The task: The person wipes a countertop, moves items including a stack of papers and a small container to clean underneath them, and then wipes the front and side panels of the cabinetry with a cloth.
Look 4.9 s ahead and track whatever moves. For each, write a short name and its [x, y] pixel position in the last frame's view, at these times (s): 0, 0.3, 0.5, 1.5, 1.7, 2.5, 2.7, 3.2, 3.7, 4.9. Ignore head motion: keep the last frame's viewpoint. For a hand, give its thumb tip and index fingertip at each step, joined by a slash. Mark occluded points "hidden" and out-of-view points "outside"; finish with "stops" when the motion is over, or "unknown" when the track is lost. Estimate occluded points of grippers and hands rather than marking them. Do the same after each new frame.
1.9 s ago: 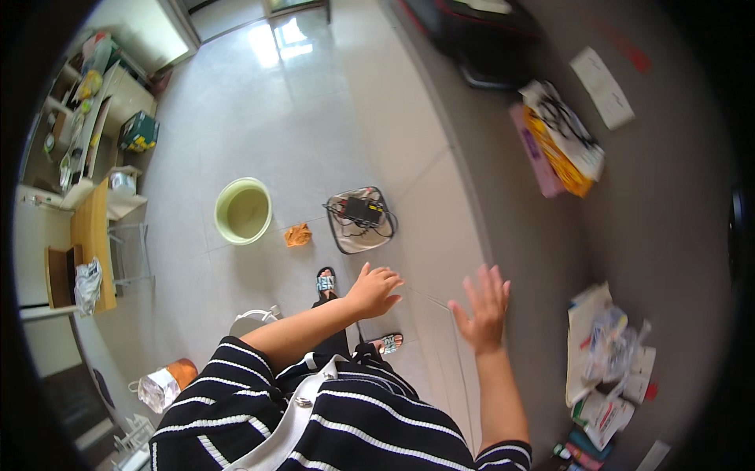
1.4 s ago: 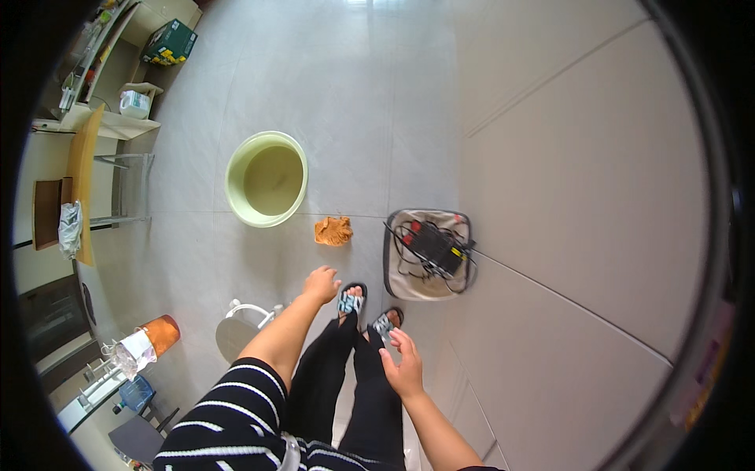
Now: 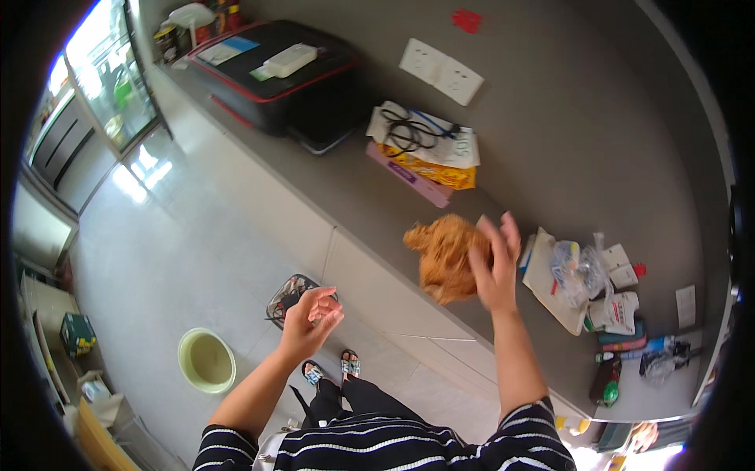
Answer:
orange cleaning cloth: [448, 257] [466, 244] [461, 230] [456, 269] [561, 136] [528, 140] [504, 172] [495, 187] [523, 168] [577, 189]
left hand: [338, 313]/[332, 290] [399, 273]/[398, 254] [399, 228]/[395, 212] [403, 232]/[401, 214] [399, 232]/[397, 214] [400, 233]/[400, 217] [406, 232]/[404, 216] [405, 234]/[404, 217] [405, 233]/[403, 218] [398, 233]/[395, 216]
right hand: [472, 248]/[484, 223] [444, 268]/[457, 248] [453, 243]/[462, 224] [465, 275]/[467, 256] [562, 159]/[570, 138] [516, 160]/[515, 146] [501, 183]/[498, 172] [495, 198]/[490, 187] [519, 174]/[521, 161] [559, 169]/[575, 172]

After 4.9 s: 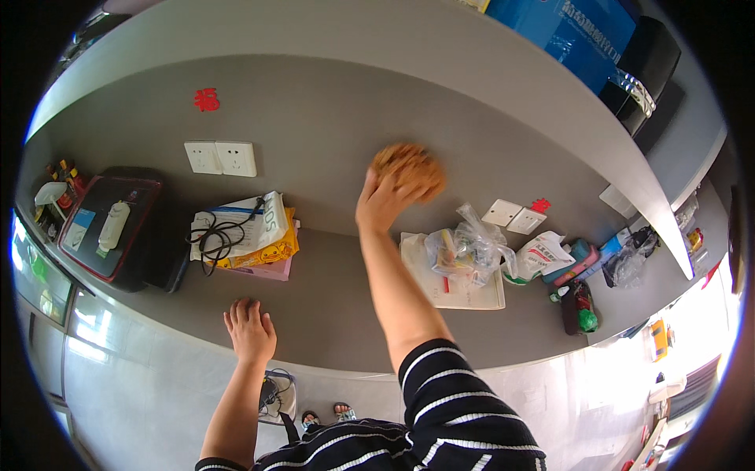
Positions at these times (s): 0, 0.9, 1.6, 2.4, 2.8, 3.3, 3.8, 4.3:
orange cleaning cloth: [409, 171] [380, 173] [344, 102] [334, 189] [343, 237] [194, 285] [334, 307] [348, 307]
left hand: [262, 317]/[252, 304] [260, 317]/[251, 304] [261, 319]/[252, 306] [266, 315]/[256, 303] [266, 315]/[257, 303] [207, 327]/[198, 317] [216, 296]/[203, 285] [218, 268]/[209, 264]
right hand: [368, 172]/[389, 162] [371, 189]/[383, 168] [312, 125]/[322, 107] [340, 212]/[334, 208] [339, 258]/[326, 247] [202, 305]/[195, 291] [328, 325]/[330, 315] [276, 269]/[279, 259]

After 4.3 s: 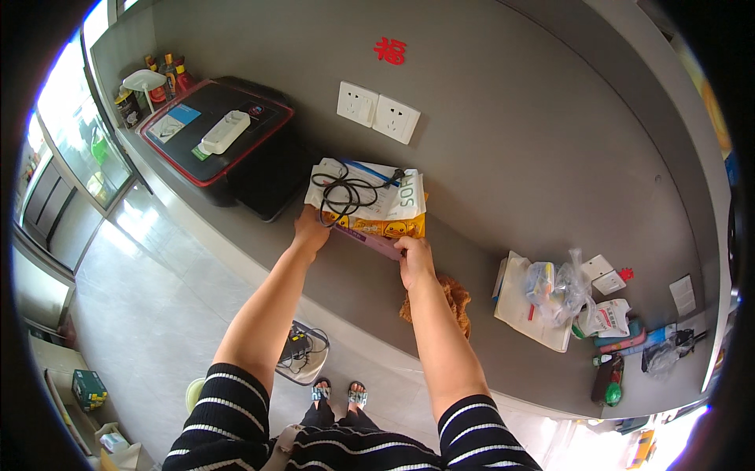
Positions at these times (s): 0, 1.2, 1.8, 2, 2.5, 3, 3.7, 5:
orange cleaning cloth: [448, 304] [434, 299] [346, 176] [369, 198] [439, 268] [454, 223] [409, 310] [434, 299]
stack of white, yellow and pink packets: [368, 205] [337, 245] [323, 238] [316, 249] stops
left hand: [328, 217]/[318, 210] [374, 305]/[380, 251] [342, 301]/[351, 263] [376, 225]/[372, 200] [369, 213]/[349, 219] [368, 213]/[349, 216] [368, 211]/[346, 215] [329, 316]/[328, 302]
right hand: [395, 242]/[399, 233] [432, 316]/[433, 287] [341, 197]/[334, 178] [342, 201]/[341, 179] [459, 268]/[451, 248] [452, 246]/[446, 227] [403, 323]/[402, 305] [420, 318]/[425, 296]

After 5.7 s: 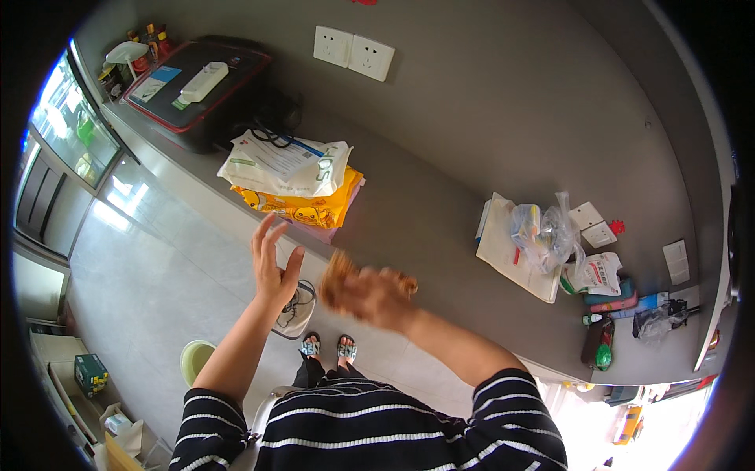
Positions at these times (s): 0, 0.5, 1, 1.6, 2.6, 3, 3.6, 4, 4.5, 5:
orange cleaning cloth: [354, 284] [396, 221] [439, 203] [407, 257] [263, 189] [368, 251] [458, 278] [539, 308] [539, 289] [538, 314]
stack of white, yellow and pink packets: [293, 179] [305, 167] [335, 133] stops
left hand: [297, 247]/[285, 226] [319, 217]/[269, 172] [326, 176]/[291, 130] [234, 249]/[211, 230] [308, 285]/[299, 260] [338, 286]/[344, 283] [438, 286]/[445, 281] [450, 289]/[454, 276] [445, 290]/[450, 274] [442, 286]/[447, 272]
right hand: [352, 308]/[340, 296] [383, 232]/[381, 215] [434, 204]/[438, 191] [407, 267]/[409, 250] [248, 209]/[241, 189] [357, 276]/[358, 252] [458, 289]/[461, 281] [528, 311]/[532, 304] [534, 291]/[539, 283] [533, 322]/[537, 312]

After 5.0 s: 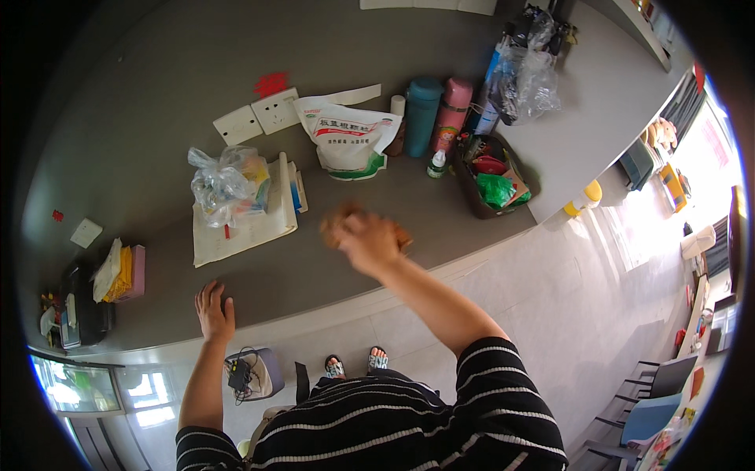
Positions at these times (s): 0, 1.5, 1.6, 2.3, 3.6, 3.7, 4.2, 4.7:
orange cleaning cloth: [357, 228] [513, 231] [505, 234] [543, 246] [481, 209] [489, 214] stops
small dark container of odds and ends: [491, 174] [491, 174] [491, 174] [489, 187] [389, 245] [391, 238] [422, 223] [466, 209]
yellow lighter: hidden hidden hidden hidden [484, 148] [484, 148] [476, 152] [498, 191]
left hand: [228, 300]/[222, 287] [383, 266]/[379, 245] [391, 261]/[387, 241] [458, 199]/[453, 205] [345, 274]/[347, 273] [349, 266]/[349, 265] [382, 247]/[376, 247] [460, 227]/[460, 199]
right hand: [352, 243]/[345, 231] [500, 247]/[504, 235] [491, 254]/[492, 242] [531, 250]/[532, 235] [467, 222]/[461, 212] [470, 184]/[468, 176] [478, 163]/[477, 159] [498, 192]/[485, 196]

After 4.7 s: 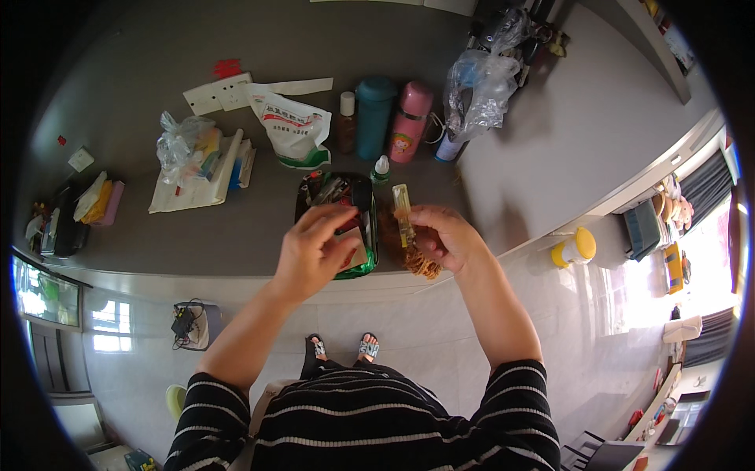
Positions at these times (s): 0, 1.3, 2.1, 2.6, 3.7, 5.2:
orange cleaning cloth: [421, 260] [407, 236] [437, 231] [452, 166] [462, 207] [451, 385]
yellow lighter: [402, 212] [309, 234] [296, 245] [304, 255] [326, 230] [472, 333]
left hand: [352, 239]/[354, 210] [300, 230]/[316, 225] [288, 239]/[306, 234] [293, 248]/[309, 249] [317, 223]/[337, 218] [473, 319]/[471, 334]
right hand: [413, 214]/[400, 215] [405, 240]/[411, 227] [432, 229]/[444, 227] [439, 178]/[451, 163] [455, 206]/[459, 192] [459, 377]/[470, 371]

